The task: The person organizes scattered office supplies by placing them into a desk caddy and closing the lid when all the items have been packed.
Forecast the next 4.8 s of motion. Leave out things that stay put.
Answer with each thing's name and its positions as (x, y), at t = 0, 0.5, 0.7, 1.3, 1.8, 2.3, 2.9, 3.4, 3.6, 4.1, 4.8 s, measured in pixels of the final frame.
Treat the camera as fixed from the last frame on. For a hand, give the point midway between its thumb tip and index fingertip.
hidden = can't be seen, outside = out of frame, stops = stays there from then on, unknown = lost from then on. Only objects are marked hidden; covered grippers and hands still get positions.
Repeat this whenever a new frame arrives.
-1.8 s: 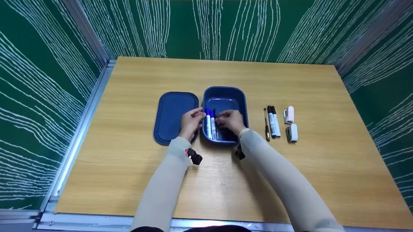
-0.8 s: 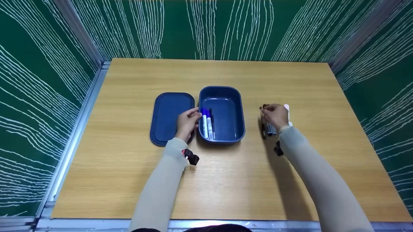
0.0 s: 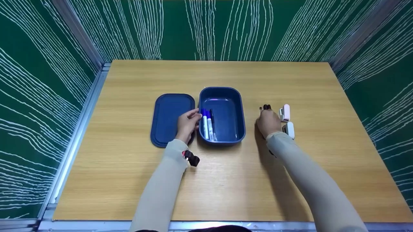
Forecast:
thin pen with black grip: (261, 111) (259, 112) (258, 113) (258, 114) (255, 118) (258, 114) (258, 108) (252, 108) (249, 109) (241, 112) (228, 113)
right hand: (270, 117) (270, 116) (269, 116) (265, 119) (263, 111) (266, 107) (266, 101) (260, 102) (256, 102) (247, 104) (235, 106)

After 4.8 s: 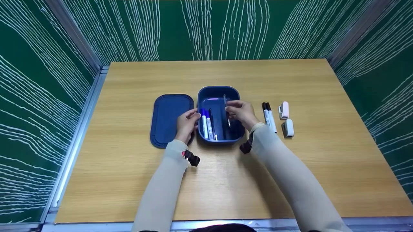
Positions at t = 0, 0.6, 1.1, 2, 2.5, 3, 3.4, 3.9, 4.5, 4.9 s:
thin pen with black grip: (227, 111) (223, 113) (218, 119) (215, 125) stops
black-capped marker with printed barrel: (267, 118) (267, 118) (267, 118) (267, 118) (267, 118) (267, 118) (267, 118) (267, 118) (269, 109) (266, 110)
right hand: (234, 105) (230, 107) (226, 112) (223, 120) (222, 119) (222, 117) (236, 102) (272, 103) (274, 116) (272, 114)

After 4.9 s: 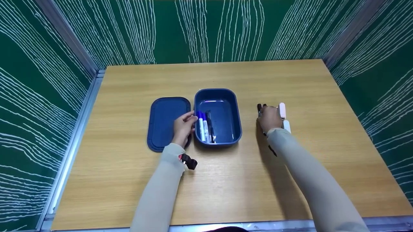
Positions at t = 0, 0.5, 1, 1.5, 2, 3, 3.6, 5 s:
black-capped marker with printed barrel: (259, 113) (260, 114) (258, 115) (259, 116) (256, 113) (246, 110) (234, 112) (216, 123)
right hand: (268, 115) (268, 116) (266, 117) (266, 111) (265, 107) (255, 104) (242, 104) (224, 118)

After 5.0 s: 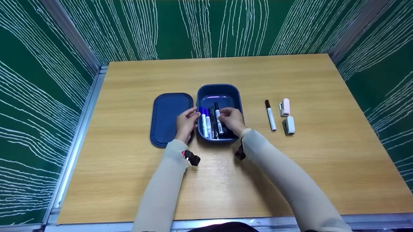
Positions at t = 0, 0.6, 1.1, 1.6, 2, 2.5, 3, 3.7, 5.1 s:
right hand: (227, 114) (226, 115) (226, 116) (226, 110) (240, 93) (276, 95) (278, 111) (277, 109) (266, 104)

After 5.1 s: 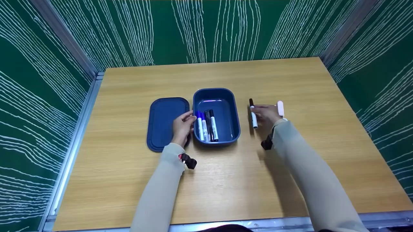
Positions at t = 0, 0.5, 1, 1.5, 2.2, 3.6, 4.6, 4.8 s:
black-capped marker with white barrel: (253, 113) (248, 112) (242, 111) (235, 113) (222, 117) (217, 125) stops
right hand: (260, 107) (255, 105) (247, 103) (242, 105) (230, 109) (225, 119) (263, 93) (283, 98)

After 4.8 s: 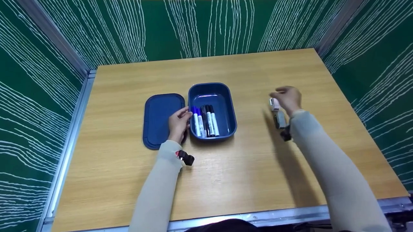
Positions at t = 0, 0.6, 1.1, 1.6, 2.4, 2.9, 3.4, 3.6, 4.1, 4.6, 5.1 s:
pale blue mini stapler: (280, 120) (281, 122) (280, 122) (276, 122) (272, 119) (262, 117) (252, 115) (247, 114) (233, 115) (227, 120) (222, 122)
right hand: (279, 90) (287, 109) (286, 111) (282, 112) (277, 108) (268, 106) (260, 103) (255, 103) (242, 104) (234, 110) (228, 115)

